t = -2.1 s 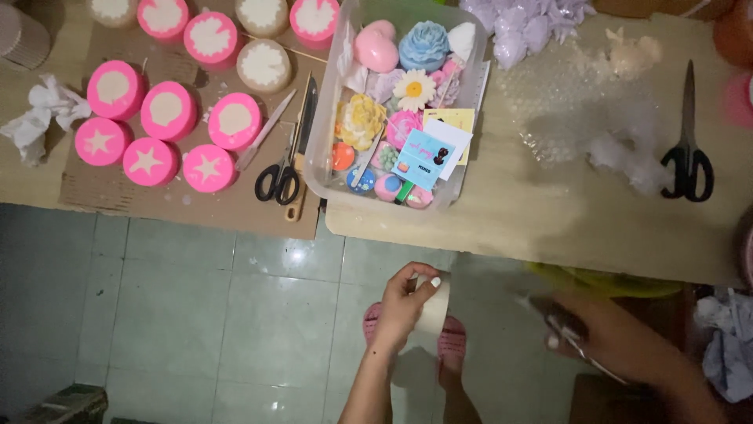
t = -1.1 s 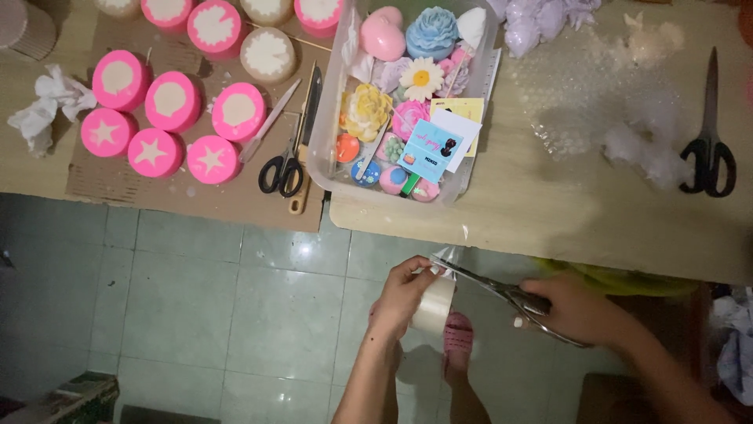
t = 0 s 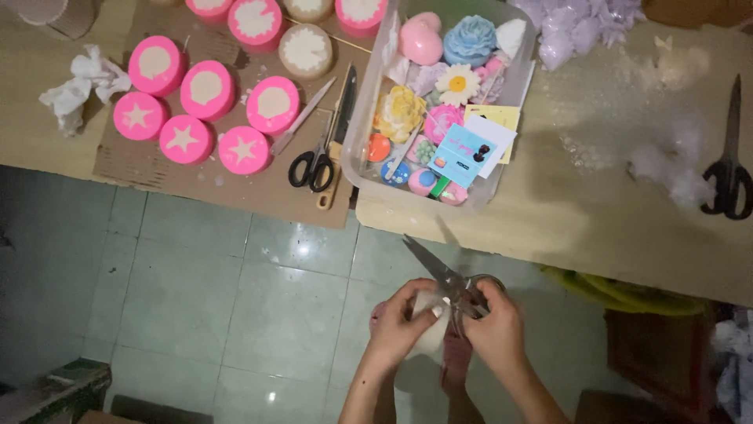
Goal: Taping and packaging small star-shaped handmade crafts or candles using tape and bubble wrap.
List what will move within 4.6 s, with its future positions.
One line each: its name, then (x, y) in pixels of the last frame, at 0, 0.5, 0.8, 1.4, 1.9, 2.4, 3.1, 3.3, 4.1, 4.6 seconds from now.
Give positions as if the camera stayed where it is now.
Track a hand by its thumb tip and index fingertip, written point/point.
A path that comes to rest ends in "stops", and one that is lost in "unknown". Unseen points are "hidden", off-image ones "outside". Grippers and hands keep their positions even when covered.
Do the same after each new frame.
roll of clear tape: (428, 323) (429, 310) (420, 295) (423, 297) (423, 296) (424, 291) (414, 298) (412, 299) (358, 354) (752, 397)
large silver scissors: (454, 285) (492, 289) (481, 247) (480, 222) (509, 248) (510, 311) (491, 295) (489, 294) (716, 288) outside
left hand: (431, 313)/(433, 289) (432, 307)/(409, 266) (424, 298)/(410, 256) (426, 290)/(419, 258) (426, 288)/(419, 259) (427, 288)/(418, 260) (419, 286)/(416, 259) (420, 285)/(416, 259) (365, 342)/(355, 326) (747, 399)/(711, 311)
right hand: (460, 302)/(473, 293) (468, 288)/(476, 269) (466, 250)/(484, 253) (474, 237)/(491, 241) (492, 283)/(520, 279) (517, 347)/(528, 326) (499, 328)/(507, 308) (498, 327)/(504, 306) (711, 304)/(705, 313) outside

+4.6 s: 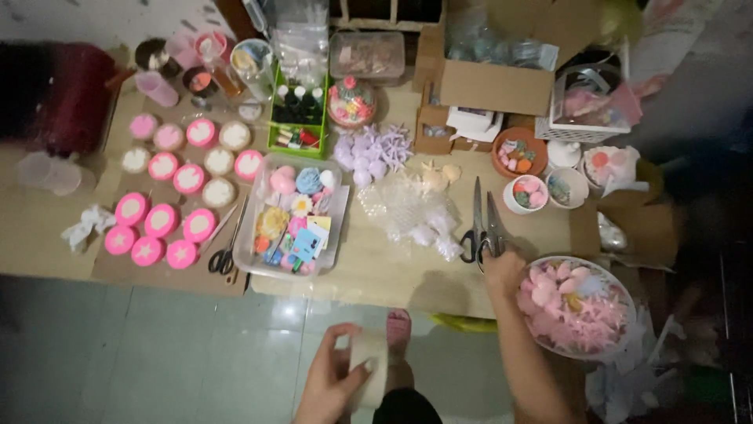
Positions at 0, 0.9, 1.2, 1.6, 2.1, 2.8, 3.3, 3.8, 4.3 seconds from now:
roll of clear tape: (367, 367) (418, 321) (426, 313) (435, 317) (468, 296) (562, 229) (548, 233) stops
left hand: (366, 369)/(356, 330) (425, 325)/(412, 283) (430, 316)/(402, 241) (440, 329)/(416, 250) (458, 325)/(459, 263) (361, 326)/(345, 295) (344, 333)/(330, 306) (334, 321)/(327, 296) (365, 273)/(355, 242)
right hand: (486, 249)/(504, 248) (433, 289)/(433, 260) (439, 284)/(444, 270) (451, 290)/(450, 283) (479, 304)/(472, 287) (547, 248)/(547, 245) (426, 216)/(422, 207) (427, 206)/(420, 200) (404, 208)/(402, 199)

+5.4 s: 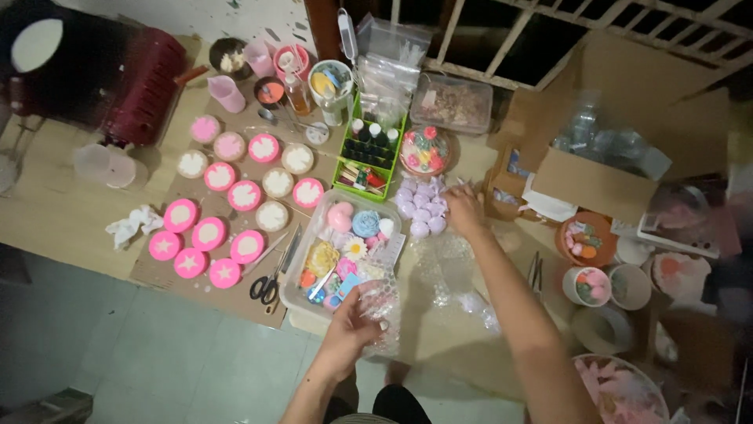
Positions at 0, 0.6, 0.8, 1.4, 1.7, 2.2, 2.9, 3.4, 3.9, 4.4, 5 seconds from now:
piece of bubble wrap: (379, 309) (415, 320) (446, 336) (480, 417) (480, 419) (479, 423) outside outside outside outside (332, 372)
lilac starfish candle: (452, 192) (465, 254) (483, 314) (476, 385) (477, 384) (480, 392) (469, 384) (475, 381) outside outside (337, 359)
left hand: (381, 334)/(380, 286) (409, 334)/(412, 286) (436, 352)/(439, 289) outside/(487, 346) outside/(489, 348) (476, 419)/(489, 351) (467, 407)/(474, 333) (461, 395)/(484, 352) outside/(507, 399) outside (323, 361)/(325, 343)
right hand: (449, 213)/(443, 195) (482, 260)/(478, 250) (499, 324)/(495, 306) (493, 390)/(492, 374) (492, 388)/(494, 374) (529, 365)/(527, 350) (496, 422)/(494, 415) outside outside outside/(509, 416) (405, 341)/(402, 334)

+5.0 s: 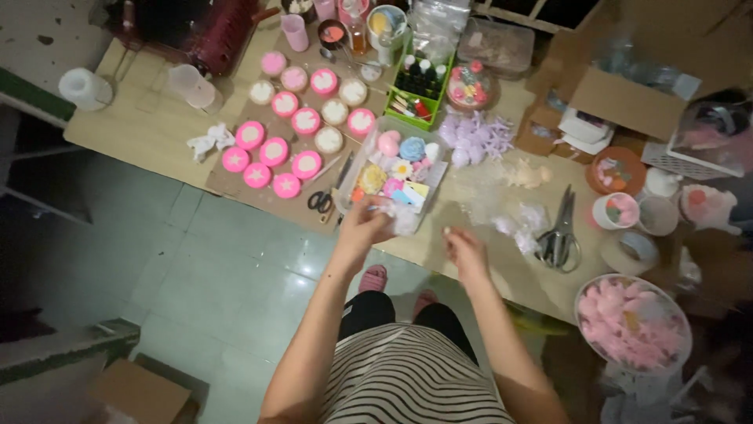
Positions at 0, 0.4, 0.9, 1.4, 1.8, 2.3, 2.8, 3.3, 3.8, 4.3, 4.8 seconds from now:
piece of bubble wrap: (399, 218) (387, 204) (450, 222) (488, 236) (517, 248) (534, 266) (531, 264) (536, 264) (541, 282) (519, 294) (490, 287)
lilac starfish candle: (399, 218) (387, 204) (451, 222) (489, 237) (517, 248) (534, 266) (531, 264) (535, 259) (541, 279) (519, 294) (490, 286)
left hand: (388, 217)/(389, 206) (380, 203)/(379, 193) (445, 218)/(445, 211) (484, 230)/(485, 223) (511, 236)/(520, 228) (531, 251)/(538, 247) (531, 248)/(539, 244) (535, 276)/(543, 254) (537, 289)/(549, 260) (523, 300)/(546, 259) (492, 290)/(505, 272)
right hand: (449, 236)/(446, 232) (472, 280)/(473, 278) (537, 325)/(528, 321) (546, 310)/(547, 311) (564, 332)/(570, 323) (568, 281)/(580, 266) (557, 271)/(571, 256) (578, 260)/(587, 250) (567, 256)/(566, 257) (535, 285)/(523, 258) (514, 283)/(496, 279)

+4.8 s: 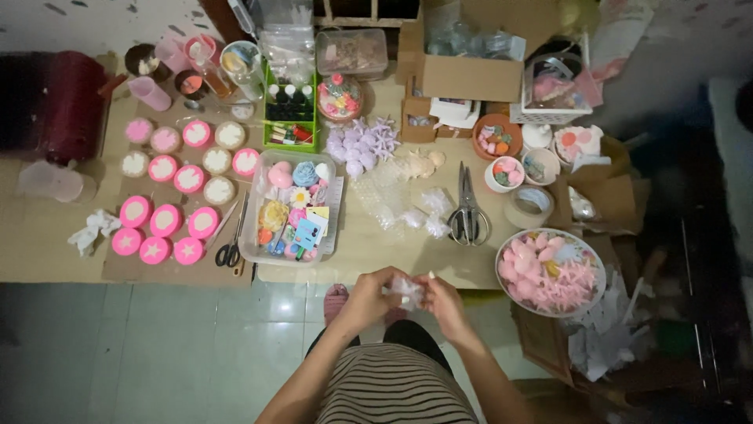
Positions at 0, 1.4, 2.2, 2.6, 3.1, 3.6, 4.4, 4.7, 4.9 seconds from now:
piece of bubble wrap: (406, 291) (439, 195) stops
lilac starfish candle: (406, 290) (439, 195) stops
piece of bubble wrap: (382, 196) (379, 220) (333, 194) (326, 185) (339, 174) (350, 199) (351, 232) (351, 237) (350, 238)
lilac starfish candle: hidden hidden (384, 121) (384, 121) (350, 172) (349, 192) (351, 231) (348, 240) (349, 241)
left hand: (401, 298)/(407, 276) (364, 229)/(363, 223) (323, 194)/(324, 193) (322, 189)/(316, 166) (335, 193)/(326, 149) (354, 224)/(344, 176) (348, 261)/(348, 207) (346, 272)/(354, 219) (345, 274)/(352, 220)
right hand: (427, 279)/(412, 279) (381, 218)/(379, 209) (391, 124)/(390, 118) (392, 118)/(391, 113) (372, 178)/(373, 168) (368, 209)/(369, 195) (375, 236)/(373, 227) (373, 241)/(368, 233) (372, 243)/(370, 234)

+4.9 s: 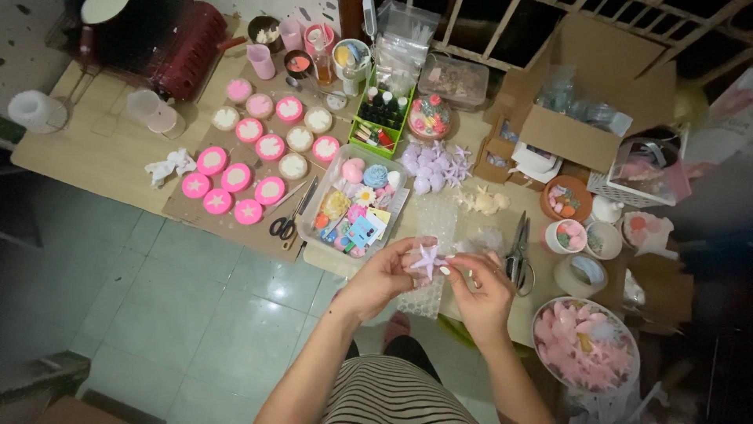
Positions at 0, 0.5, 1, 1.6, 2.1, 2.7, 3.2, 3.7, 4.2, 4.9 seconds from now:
piece of bubble wrap: (428, 258) (393, 270) (365, 257) (379, 220) (402, 241) (416, 253) (418, 266) (420, 268) (445, 266) (468, 293)
lilac starfish candle: (428, 260) (461, 202) (458, 176) stops
lilac seashell candle: (437, 183) (437, 183) (437, 183) (441, 186) (408, 239) (420, 247) (425, 247) (429, 250) (445, 261) (463, 291)
left hand: (415, 289)/(435, 242) (391, 284)/(398, 253) (359, 267)/(368, 237) (373, 238)/(383, 203) (398, 250)/(409, 212) (412, 271)/(425, 231) (423, 267)/(432, 240) (415, 251)/(431, 236) (440, 268)/(452, 248) (457, 288)/(472, 279)
right hand: (448, 268)/(451, 260) (467, 214)/(472, 210) (460, 185)/(463, 172) (443, 188)/(447, 180) (419, 238)/(416, 222) (436, 232)/(443, 197) (438, 258)/(436, 248) (443, 287)/(433, 270) (451, 292)/(453, 286) (480, 299)/(487, 290)

